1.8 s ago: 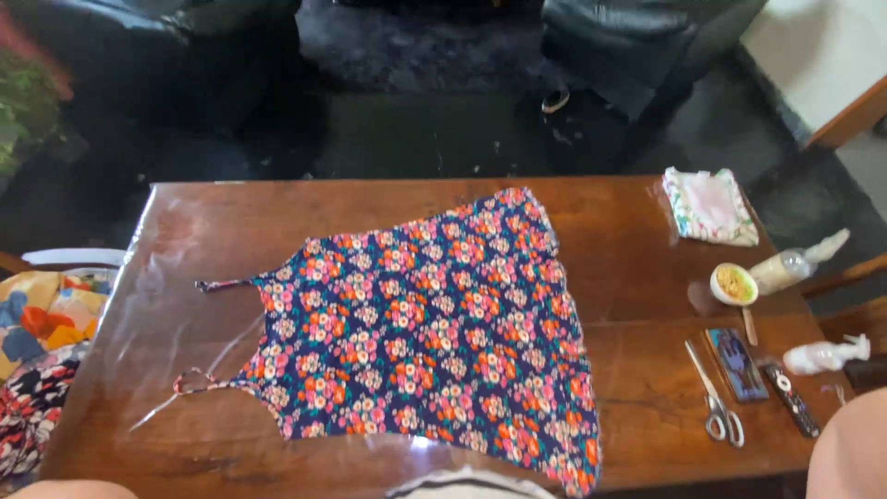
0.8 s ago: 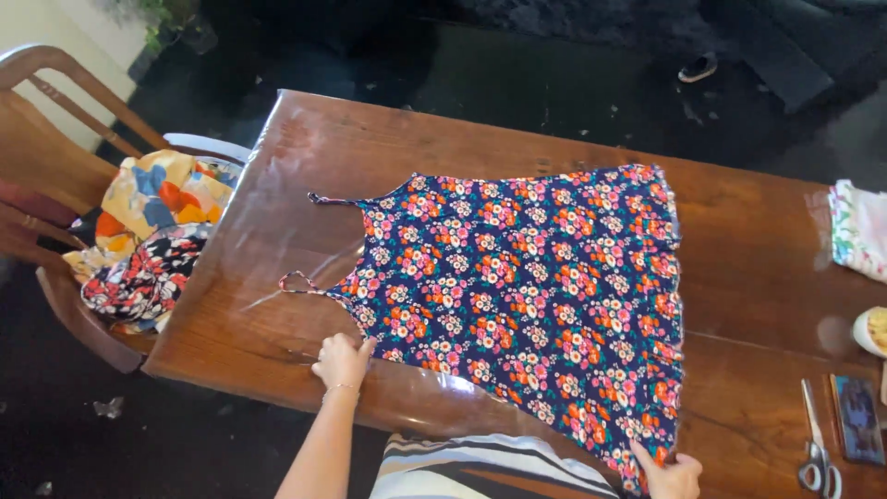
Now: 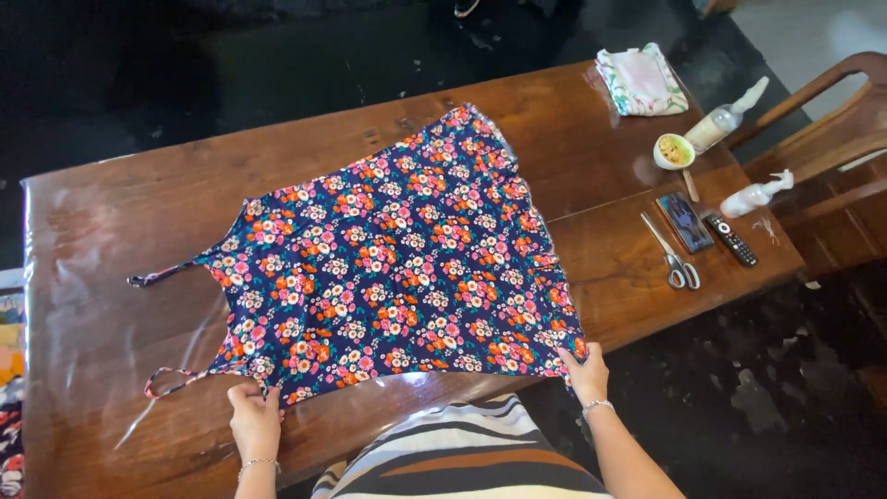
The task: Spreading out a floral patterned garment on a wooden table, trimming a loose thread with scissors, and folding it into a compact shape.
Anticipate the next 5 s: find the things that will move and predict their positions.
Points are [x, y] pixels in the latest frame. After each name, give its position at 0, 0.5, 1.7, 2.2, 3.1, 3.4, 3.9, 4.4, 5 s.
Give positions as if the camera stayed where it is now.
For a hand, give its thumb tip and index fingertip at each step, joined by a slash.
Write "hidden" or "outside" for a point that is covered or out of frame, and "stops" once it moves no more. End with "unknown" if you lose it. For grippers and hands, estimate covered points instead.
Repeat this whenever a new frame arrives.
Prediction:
navy floral strappy dress: [395, 270] [402, 271] [410, 265] [388, 262] [379, 246] [374, 237] [373, 236] [373, 242] [384, 244]
left hand: [274, 391]/[258, 393] [280, 391]/[259, 394] [259, 377]/[222, 360] [300, 398]/[299, 391] [272, 356]/[270, 358] [254, 350]/[257, 347] [250, 326]/[254, 325] [247, 346]/[235, 335] [244, 356]/[228, 347]
right hand: [560, 349]/[578, 352] [559, 353]/[582, 351] [574, 354]/[571, 353] [573, 298]/[565, 285] [519, 219]/[521, 219] [514, 194]/[514, 195] [506, 187]/[506, 186] [552, 259]/[563, 269] [553, 275]/[566, 276]

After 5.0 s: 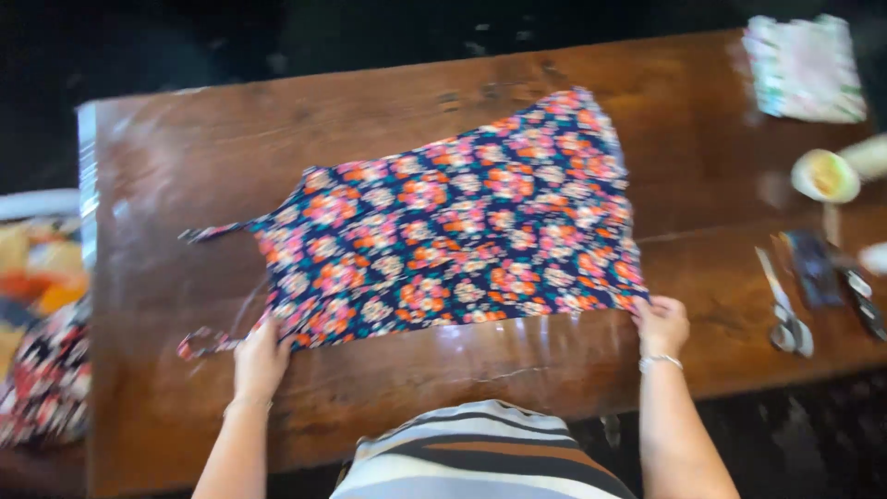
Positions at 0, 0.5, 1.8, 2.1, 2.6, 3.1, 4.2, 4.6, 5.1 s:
navy floral strappy dress: [450, 236] [461, 231] [437, 241] [437, 243] [442, 240] [442, 240] [440, 253] [445, 239] [444, 266]
left hand: [297, 336]/[281, 325] [274, 350]/[265, 338] [419, 311]/[440, 299] [433, 319]/[443, 289] [440, 323]/[444, 284] [476, 313]/[473, 271] [320, 189]/[311, 165] [314, 195]/[307, 189] [310, 268]/[318, 259]
right hand: [634, 296]/[649, 298] [638, 299]/[654, 300] [585, 206]/[592, 185] [585, 206]/[589, 203] [515, 249]/[549, 206] [493, 291]/[523, 246] [565, 115]/[547, 97] [591, 130]/[596, 120] [617, 287]/[610, 277]

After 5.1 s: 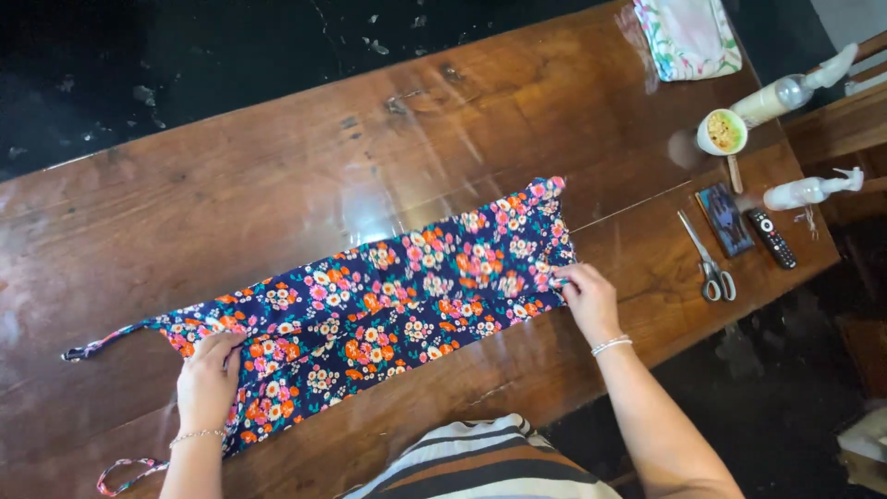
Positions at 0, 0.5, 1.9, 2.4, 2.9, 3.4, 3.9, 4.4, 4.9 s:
navy floral strappy dress: [388, 308] [391, 318] [407, 307] [407, 308] [396, 313] [383, 305] [389, 311] [392, 303] [390, 311]
left hand: [236, 350]/[243, 336] [252, 370]/[256, 357] [157, 342]/[167, 307] [128, 329]/[126, 336] [154, 372]/[160, 369] [169, 484]/[157, 479] [234, 347]/[243, 353] [193, 314]/[186, 327] [128, 353]/[107, 355]
right hand: [564, 284]/[556, 276] [576, 315]/[568, 305] [576, 315]/[572, 299] [578, 314]/[574, 301] [402, 331]/[393, 321] [268, 393]/[234, 368] [254, 360]/[260, 357] [258, 363]/[265, 357] [265, 387]/[248, 363]

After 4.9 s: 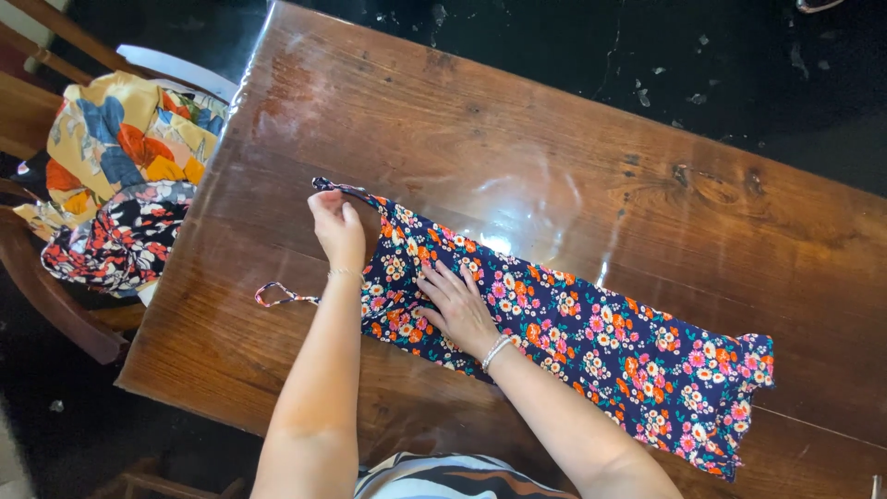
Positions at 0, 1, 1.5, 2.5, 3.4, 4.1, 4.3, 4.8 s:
left hand: [345, 205]/[334, 196] [479, 271]/[487, 251] [517, 296]/[535, 283] [418, 279]/[398, 286] [438, 232]/[454, 235] [372, 209]/[403, 221] [379, 210]/[387, 218] [367, 211]/[345, 204]
right hand: [415, 309]/[416, 280] [537, 317]/[557, 286] [534, 306]/[541, 281] [428, 304]/[432, 290] [433, 284]/[432, 279] [428, 288]/[427, 283] [421, 289]/[420, 283] [418, 299]/[414, 279]

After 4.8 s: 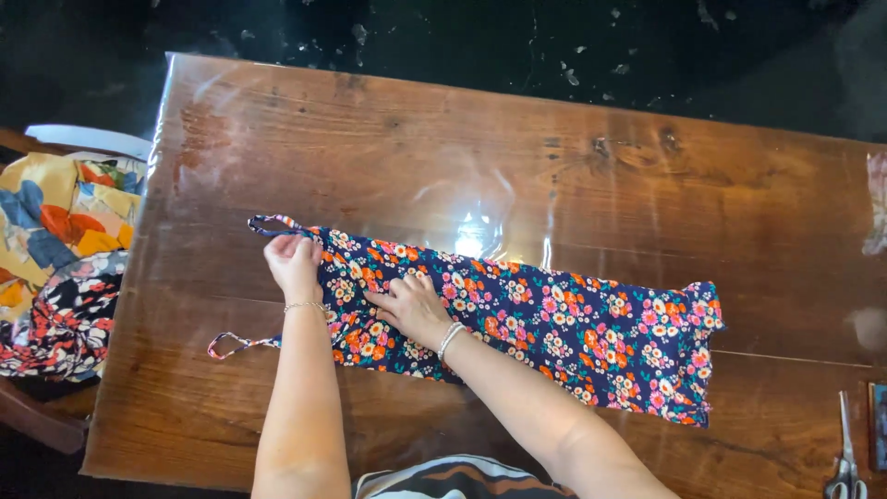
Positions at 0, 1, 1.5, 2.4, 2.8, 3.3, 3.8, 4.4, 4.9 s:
left hand: [308, 238]/[285, 236] [414, 281]/[407, 243] [548, 324]/[556, 285] [546, 326]/[554, 285] [542, 326]/[549, 286] [420, 341]/[404, 300] [302, 368]/[291, 378] [325, 350]/[316, 344] [325, 344]/[313, 340]
right hand: [374, 314]/[367, 296] [556, 319]/[595, 290] [624, 317]/[662, 296] [719, 290]/[744, 287] [645, 327]/[696, 312] [656, 375]/[700, 361] [675, 401]/[715, 416] [678, 408]/[711, 416] [684, 404]/[720, 407]

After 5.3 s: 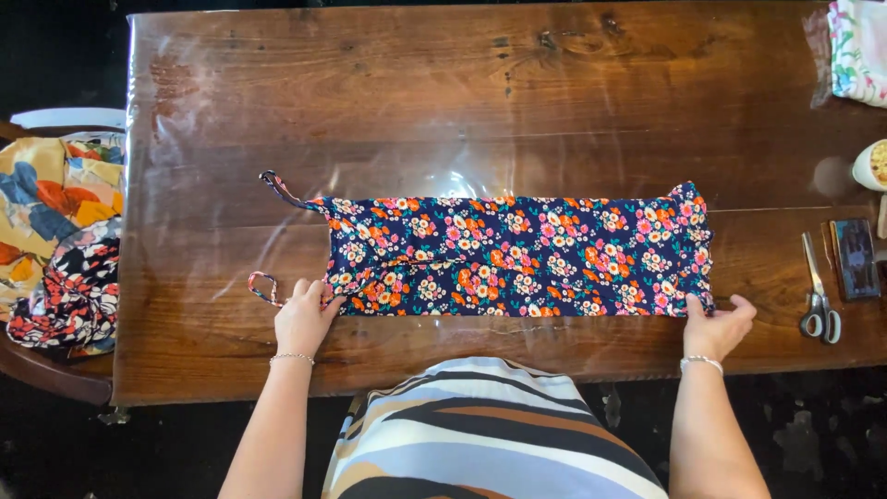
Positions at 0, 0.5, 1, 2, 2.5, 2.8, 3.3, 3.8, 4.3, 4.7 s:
navy floral strappy dress: [516, 258] [517, 256] [516, 253] [512, 247] [506, 247] [507, 251] [511, 256] [499, 251] [499, 251] [494, 258]
left hand: [342, 302]/[324, 299] [377, 281]/[368, 275] [367, 267]/[351, 255] [331, 310]/[315, 297] [286, 314]/[282, 308] [269, 323]/[267, 316] [238, 318]/[237, 311] [413, 265]/[422, 232] [442, 254]/[429, 215] [618, 257]/[633, 225]
right hand: [690, 298]/[735, 300] [536, 294]/[542, 269] [484, 307]/[473, 287] [365, 326]/[342, 304] [356, 315]/[344, 295] [348, 307]/[336, 302] [339, 309]/[335, 302] [446, 276]/[457, 240] [633, 271]/[659, 244] [658, 281]/[701, 281]

